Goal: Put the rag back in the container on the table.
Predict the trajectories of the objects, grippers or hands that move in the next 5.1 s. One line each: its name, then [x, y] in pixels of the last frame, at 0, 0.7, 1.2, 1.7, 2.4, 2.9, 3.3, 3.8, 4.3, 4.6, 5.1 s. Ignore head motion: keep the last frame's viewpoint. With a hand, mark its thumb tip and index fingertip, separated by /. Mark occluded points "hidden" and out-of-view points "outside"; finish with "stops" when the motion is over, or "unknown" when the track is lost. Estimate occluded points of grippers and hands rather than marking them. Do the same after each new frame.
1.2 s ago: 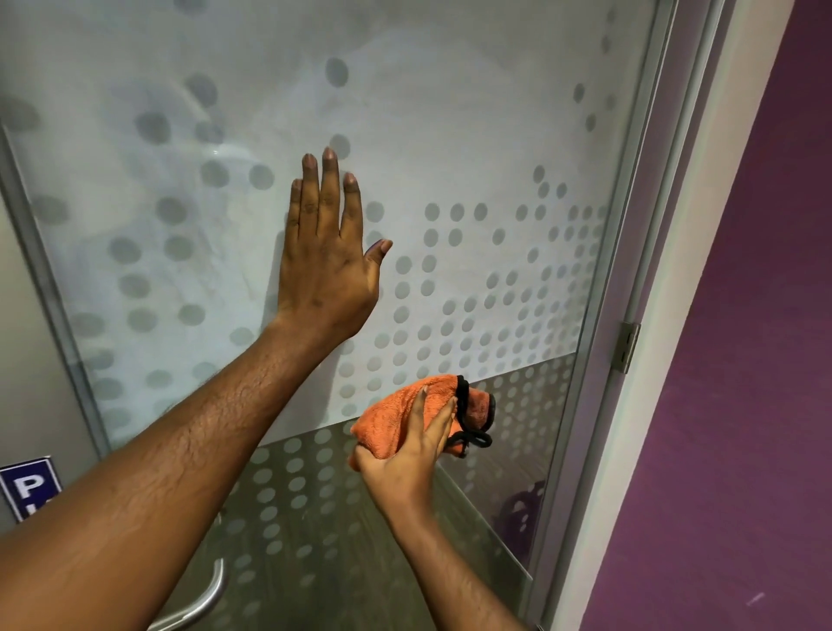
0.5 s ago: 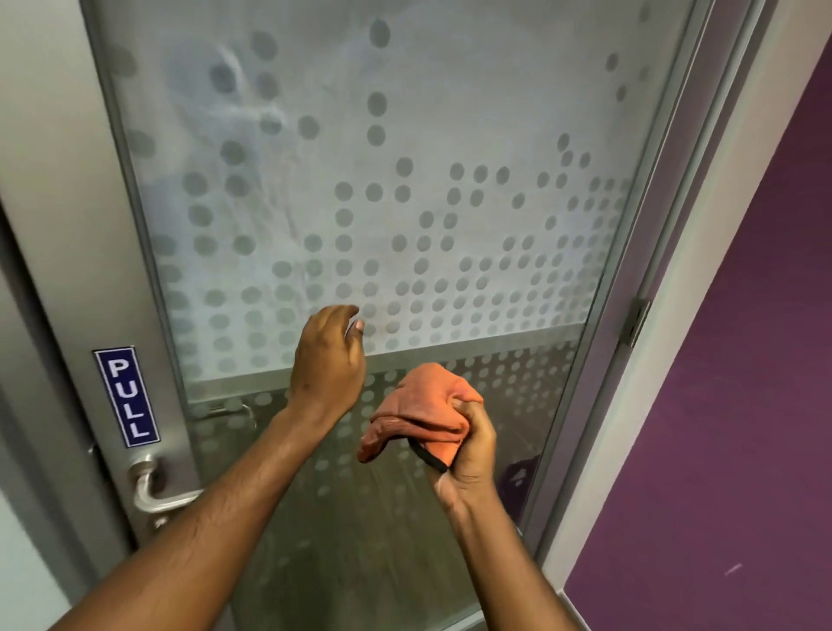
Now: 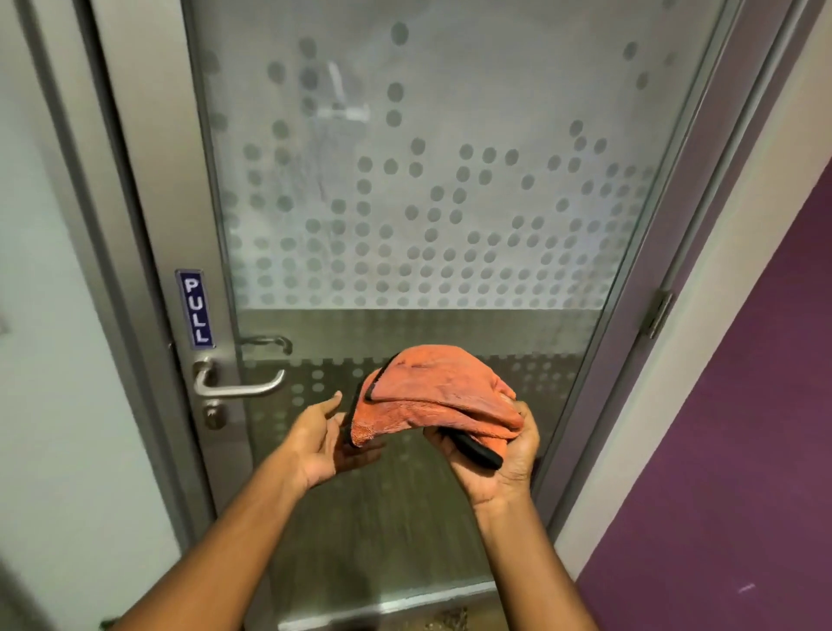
orange rag with black trim: [437, 398] outside outside hidden hidden hidden hidden hidden hidden hidden hidden
left hand: [339, 398]/[371, 419] outside unknown
right hand: [500, 402]/[470, 388] [363, 616]/[314, 625] outside unknown

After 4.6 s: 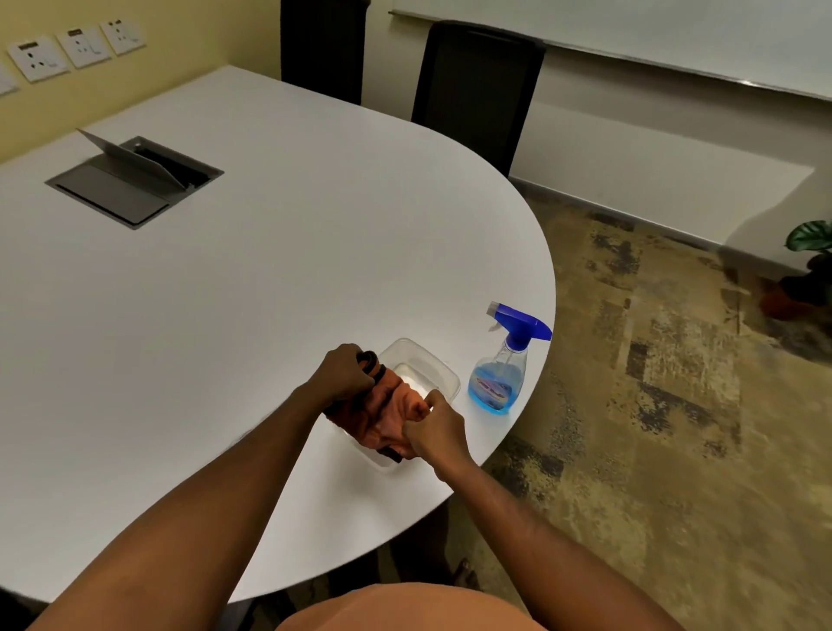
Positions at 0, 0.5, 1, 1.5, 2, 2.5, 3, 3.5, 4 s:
orange rag with black trim: [381, 411] [377, 414] [381, 421] stops
blue spray bottle: [504, 362] [504, 362] [504, 362] [504, 362] [504, 362] [502, 362] [482, 315] [423, 337] [416, 352]
left hand: [367, 384]/[362, 369] [363, 382]/[360, 369] [366, 383]/[367, 379] [382, 380]/[371, 375] [400, 366]/[390, 344] [401, 344]/[392, 329] [396, 339]/[387, 326] [374, 341]/[367, 331] [368, 354]/[362, 342]
right hand: [408, 416]/[417, 401] [393, 414]/[410, 404] [382, 420]/[413, 406] [388, 423]/[411, 403] [475, 386]/[514, 382] [487, 373]/[511, 360] [457, 327]/[491, 316] [405, 354]/[433, 337] [399, 368]/[426, 352]

